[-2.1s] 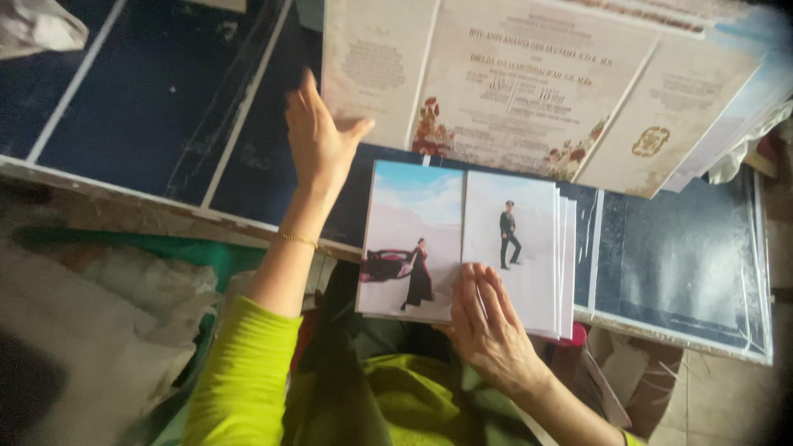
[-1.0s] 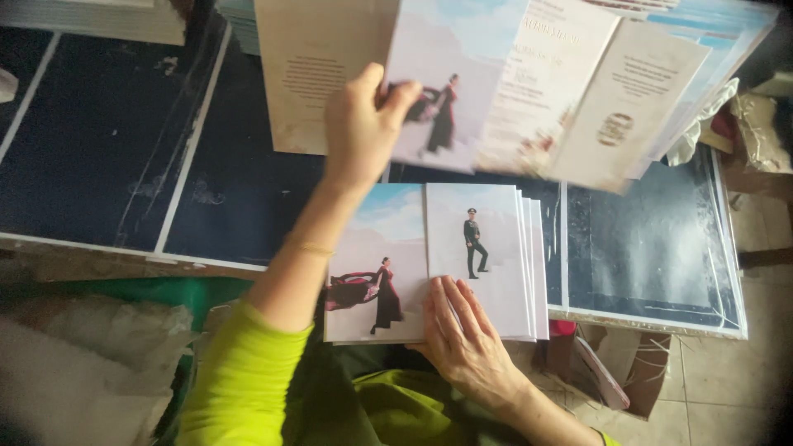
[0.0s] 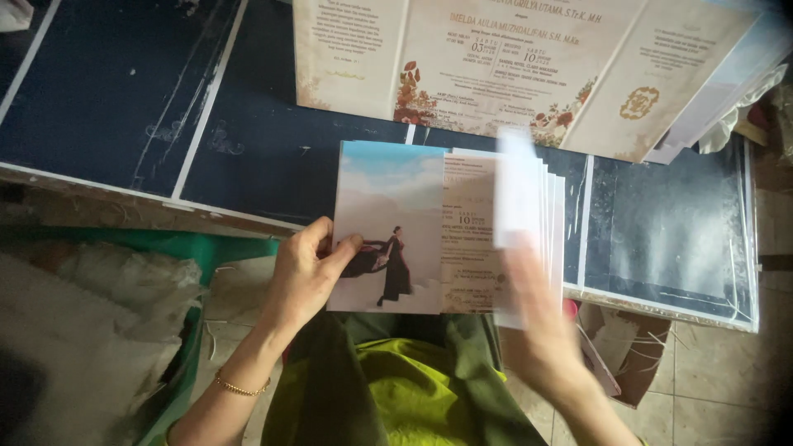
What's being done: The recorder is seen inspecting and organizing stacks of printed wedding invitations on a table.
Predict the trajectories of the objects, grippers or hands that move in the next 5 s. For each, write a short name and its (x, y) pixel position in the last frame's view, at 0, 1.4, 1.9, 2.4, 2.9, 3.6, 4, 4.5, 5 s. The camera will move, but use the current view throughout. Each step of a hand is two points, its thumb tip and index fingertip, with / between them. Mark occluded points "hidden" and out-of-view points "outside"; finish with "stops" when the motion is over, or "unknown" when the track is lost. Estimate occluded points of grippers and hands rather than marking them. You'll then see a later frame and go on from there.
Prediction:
tri-fold wedding invitation: (502, 59) (508, 37) (529, 51) (531, 70) (414, 234) (426, 226) stops
left hand: (358, 240)/(345, 258) (380, 98)/(366, 78) (496, 96)/(476, 56) (431, 46)/(414, 68) (328, 209)/(329, 219) (344, 204)/(326, 226) (434, 207)/(412, 146) (445, 206)/(433, 144) (402, 107)/(387, 67)
right hand: (531, 298)/(519, 248) (418, 320)/(425, 264) (416, 319)/(424, 263) (418, 321)/(423, 266) (481, 341)/(497, 298) (428, 322)/(443, 248) (429, 319)/(433, 253) (456, 306)/(442, 271) (408, 320)/(412, 262)

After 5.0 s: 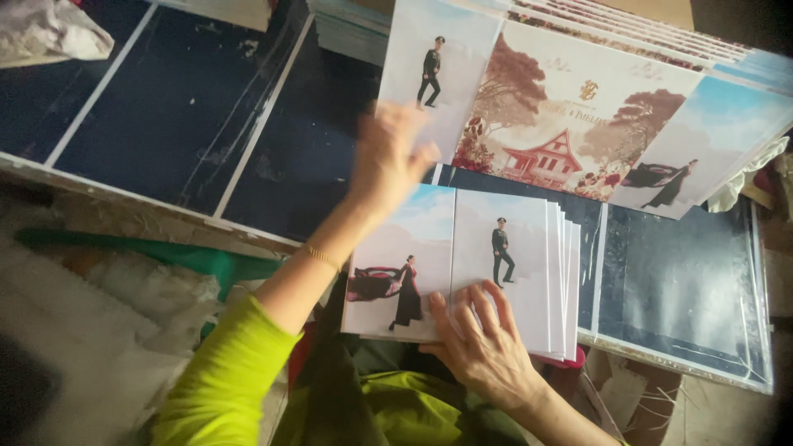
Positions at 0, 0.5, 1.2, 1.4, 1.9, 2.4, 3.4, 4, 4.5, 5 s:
tri-fold wedding invitation: (570, 114) (570, 114) (570, 114) (566, 107) (562, 122) (707, 140) (531, 107) (505, 265) (496, 280) (488, 275)
left hand: (438, 147)/(429, 112) (359, 107)/(338, 98) (487, 271)/(504, 218) (487, 272)/(505, 218) (488, 278)/(492, 232) (485, 270)/(489, 223) (436, 103)/(473, 1) (420, 300)/(426, 288) (387, 327)/(442, 313) (283, 262)/(271, 240)
right hand: (424, 350)/(435, 293) (424, 346)/(437, 289) (647, 197)/(726, 179) (612, 165)/(697, 112) (578, 107)/(631, 54) outside (436, 330)/(445, 252) (451, 327)/(468, 263) (556, 302)/(567, 237) (473, 304)/(501, 250)

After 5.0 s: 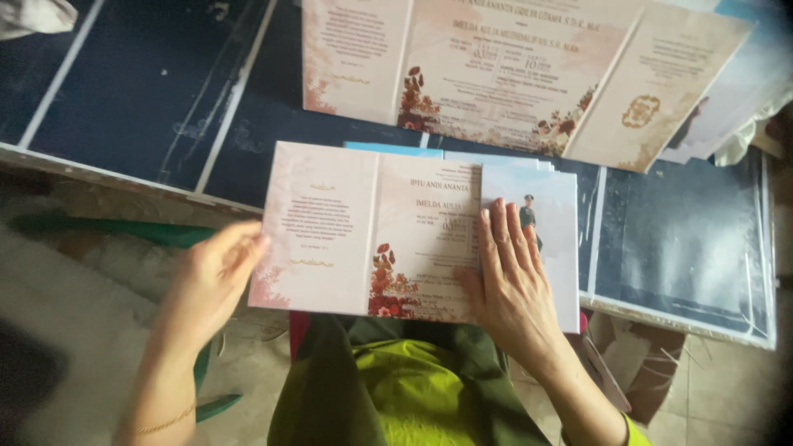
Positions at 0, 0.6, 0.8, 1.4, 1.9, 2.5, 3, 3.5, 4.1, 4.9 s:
tri-fold wedding invitation: (508, 64) (508, 64) (508, 64) (509, 62) (512, 50) (523, 76) (419, 219) (425, 224) (445, 225) hidden
stack of folded invitations: (446, 154) (446, 154) (446, 154) (446, 154) (446, 154) (446, 154) (446, 154) (446, 154) (454, 230) (582, 152)
left hand: (262, 239)/(249, 218) (485, 270)/(483, 197) (483, 270)/(480, 202) (339, 79)/(288, 38) (490, 105)/(439, 61) (436, 48)/(429, 49) (340, 206)/(336, 205) (353, 209)/(341, 204) (394, 223)/(373, 195) (439, 213)/(440, 108)
right hand: (461, 270)/(487, 214) (495, 264)/(499, 212) (496, 264)/(497, 218) (460, 299)/(458, 248) (462, 302)/(455, 252) (457, 301)/(450, 250) (511, 345)/(535, 320) (488, 310)/(504, 244) (518, 264)/(590, 207) (624, 225)/(640, 191)

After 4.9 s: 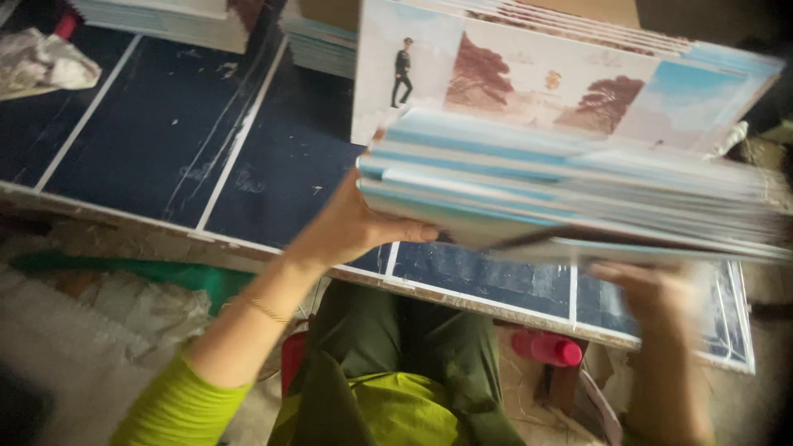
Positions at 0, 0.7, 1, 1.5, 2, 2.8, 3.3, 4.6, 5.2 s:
stack of folded invitations: (558, 192) (570, 146) (532, 176) (524, 189) (458, 195) hidden hidden outside hidden
stack of unfolded invitations: (551, 81) (551, 81) (551, 81) (551, 81) (551, 81) (551, 81) (551, 81) (611, 137) (581, 145)
tri-fold wedding invitation: (545, 89) (545, 89) (545, 89) (545, 89) (545, 89) (545, 89) (545, 89) hidden (593, 158)
left hand: (437, 242)/(437, 154) (439, 224)/(446, 144) (454, 259)/(442, 203) (429, 213)/(439, 114) (450, 230)/(463, 130) unknown
right hand: (600, 258)/(613, 228) (606, 239)/(605, 175) (556, 229)/(571, 126) (544, 228)/(568, 174) (497, 245)/(507, 208) (433, 257)/(436, 222) (439, 253)/(443, 219) (643, 213)/(634, 199) (623, 183)/(608, 151)

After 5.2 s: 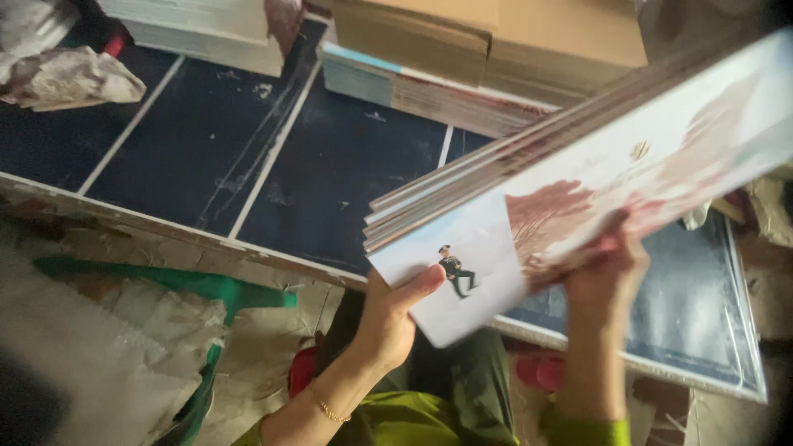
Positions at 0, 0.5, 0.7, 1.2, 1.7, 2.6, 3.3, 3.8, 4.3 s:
stack of unfolded invitations: (595, 180) (591, 97) (519, 139) (523, 133) (537, 144) stops
tri-fold wedding invitation: (607, 192) (591, 103) (519, 148) (522, 144) (532, 265) (497, 287) stops
tri-fold wedding invitation: hidden hidden hidden hidden (525, 153) (525, 153) (525, 153) (525, 153) (546, 149)
left hand: (439, 275)/(442, 253) (456, 226)/(463, 210) (386, 133)/(367, 91) (379, 101)/(348, 44) (357, 258)/(355, 261) (499, 322)/(502, 271) (485, 310)/(497, 273) (404, 164)/(360, 133) (412, 156)/(369, 133)
right hand: (634, 216)/(618, 186) (554, 87)/(580, 42) (516, 143)/(531, 98) (521, 155)/(541, 76) (551, 326)/(548, 300) (677, 321)/(678, 307) (492, 307)/(505, 267) (490, 305)/(489, 265) (487, 304)/(486, 265)

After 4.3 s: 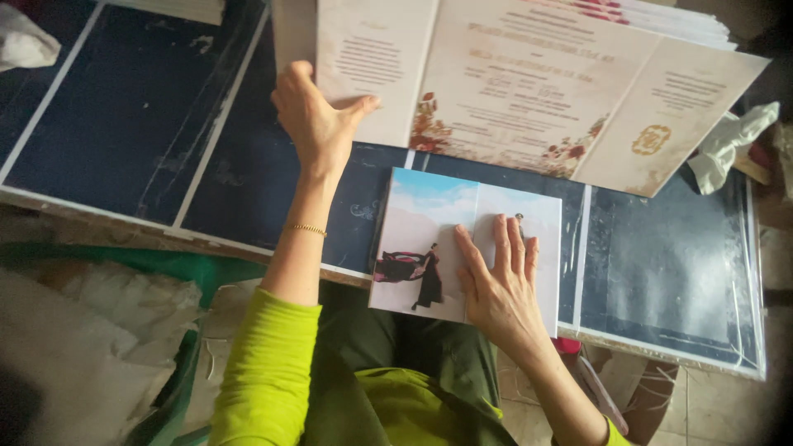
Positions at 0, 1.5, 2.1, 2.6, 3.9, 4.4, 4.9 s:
tri-fold wedding invitation: (527, 87) (487, 244) (490, 257) stops
tri-fold wedding invitation: hidden (505, 89) (505, 89) (505, 89) (505, 89) (524, 77) (531, 100)
left hand: (372, 100)/(314, 73) (469, 257)/(477, 214) (487, 250)/(497, 204) (503, 216)/(497, 185) (479, 46)/outside (494, 24)/outside (510, 59)/outside
right hand: (463, 271)/(461, 228) (511, 256)/(539, 204) (464, 300)/(497, 240) (469, 329)/(491, 274) (479, 312)/(492, 284) (465, 322)/(492, 287) (465, 322)/(491, 289)

